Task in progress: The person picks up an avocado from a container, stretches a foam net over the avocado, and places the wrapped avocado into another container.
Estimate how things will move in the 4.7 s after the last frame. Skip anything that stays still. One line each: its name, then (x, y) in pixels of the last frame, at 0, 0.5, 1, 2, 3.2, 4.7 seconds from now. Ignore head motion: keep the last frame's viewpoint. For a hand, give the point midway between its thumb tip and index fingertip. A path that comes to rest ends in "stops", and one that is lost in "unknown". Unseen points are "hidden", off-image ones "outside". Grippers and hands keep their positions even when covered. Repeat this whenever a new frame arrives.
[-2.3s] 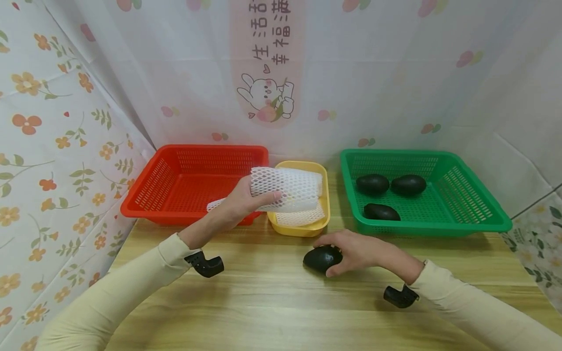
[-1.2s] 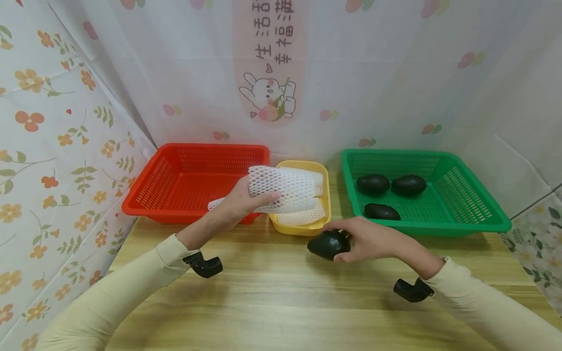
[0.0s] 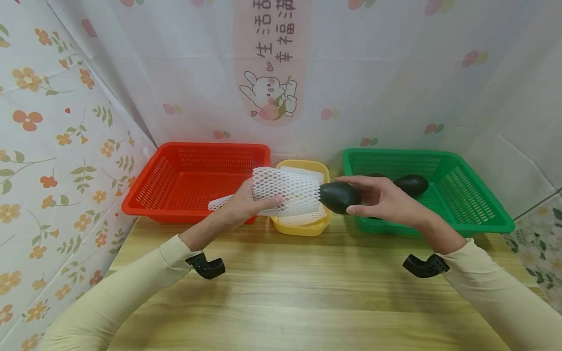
dark avocado: (338, 197) (327, 202) (317, 202) (307, 196) (303, 199) (303, 191)
white foam net sleeve: (286, 191) (289, 191) (290, 193) (291, 191) (298, 195) (301, 189)
left hand: (284, 190) (288, 189) (289, 191) (293, 193) (300, 197) (287, 187)
right hand: (345, 196) (335, 201) (330, 198) (322, 194) (317, 199) (316, 192)

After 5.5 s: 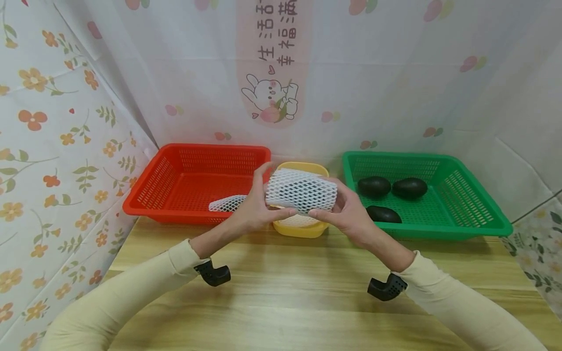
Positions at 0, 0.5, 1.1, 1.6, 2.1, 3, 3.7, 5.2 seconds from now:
dark avocado: (303, 194) (299, 197) (292, 196) (286, 201) (284, 205) (256, 201) (222, 186) (199, 190)
white foam net sleeve: (301, 192) (299, 196) (294, 195) (291, 201) (290, 205) (262, 200) (228, 185) (201, 190)
left hand: (287, 186) (295, 193) (292, 191) (299, 207) (297, 211) (267, 203) (235, 188) (210, 191)
right hand: (315, 196) (311, 198) (303, 198) (296, 201) (294, 205) (341, 208) (381, 203) (408, 195)

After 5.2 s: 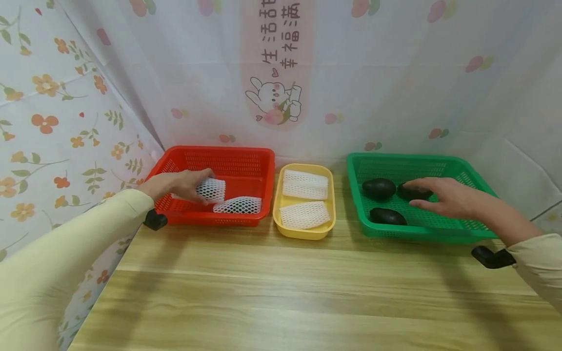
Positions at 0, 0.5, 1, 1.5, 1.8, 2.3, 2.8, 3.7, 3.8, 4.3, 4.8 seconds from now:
dark avocado: (204, 191) (201, 197) (205, 203) stops
white foam net sleeve: (205, 191) (201, 197) (203, 204) (201, 204) stops
left hand: (214, 192) (211, 198) (213, 205) (210, 203) (226, 186) (289, 212) (302, 235) stops
right hand: (413, 196) (413, 197) (414, 201) (411, 201) (411, 200) (405, 203) (400, 205) (392, 213) stops

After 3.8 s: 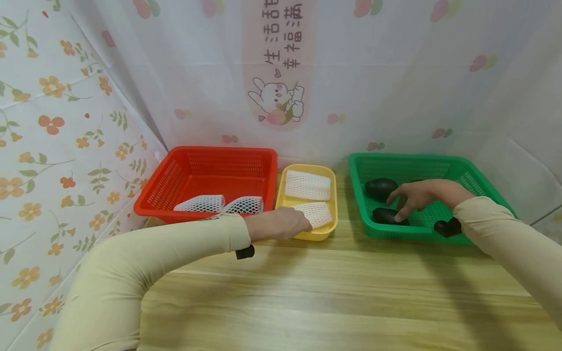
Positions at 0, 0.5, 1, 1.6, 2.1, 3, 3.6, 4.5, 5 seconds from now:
dark avocado: (389, 216) (387, 217) (387, 217) (386, 217) (388, 212) (381, 196) (356, 211) (330, 261) (329, 265)
right hand: (394, 213) (392, 215) (393, 216) (391, 215) (392, 207) (384, 197) (360, 213) (335, 263) (335, 268)

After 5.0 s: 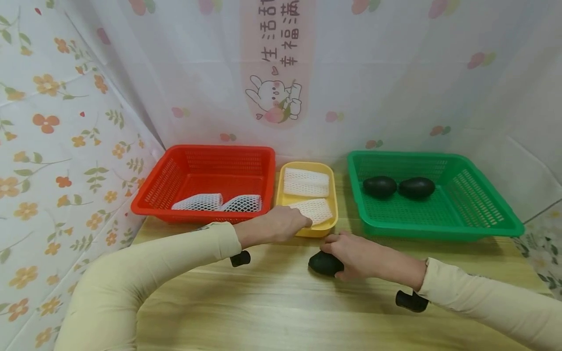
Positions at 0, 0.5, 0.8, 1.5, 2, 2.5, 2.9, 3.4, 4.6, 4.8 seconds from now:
dark avocado: (327, 263) (327, 263) (328, 263) (331, 258) (327, 247) stops
white foam net sleeve: (313, 210) (313, 210) (313, 210) (313, 210) (313, 210) (313, 210) (313, 210) (316, 212) (313, 193) (312, 192)
left hand: (307, 232) (312, 229) (312, 232) (316, 229) (320, 212) (318, 206) (314, 215) (313, 215) (312, 192) (310, 189)
right hand: (333, 266) (332, 265) (332, 265) (336, 258) (358, 243) (362, 242) (365, 244) (362, 245) (358, 239) (359, 234)

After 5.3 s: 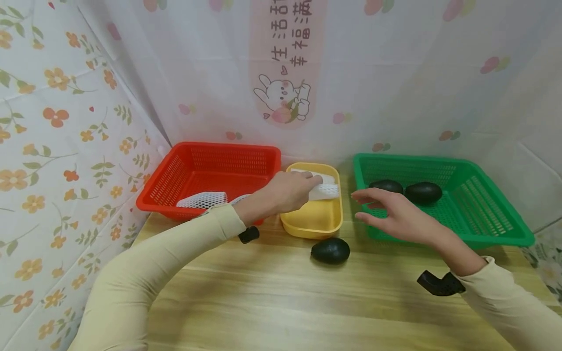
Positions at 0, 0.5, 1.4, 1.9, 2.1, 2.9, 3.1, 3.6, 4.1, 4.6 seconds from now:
white foam net sleeve: (321, 191) (330, 192) (326, 189) (329, 191) (330, 192) (332, 176) (325, 183) (328, 183) (318, 195) (316, 180)
left hand: (316, 188) (327, 194) (325, 187) (327, 185) (328, 186) (308, 180) (313, 190) (329, 190) (326, 186) (312, 180)
right hand: (358, 208) (347, 192) (350, 186) (340, 195) (341, 201) (354, 187) (345, 189) (337, 191) (318, 230) (338, 203)

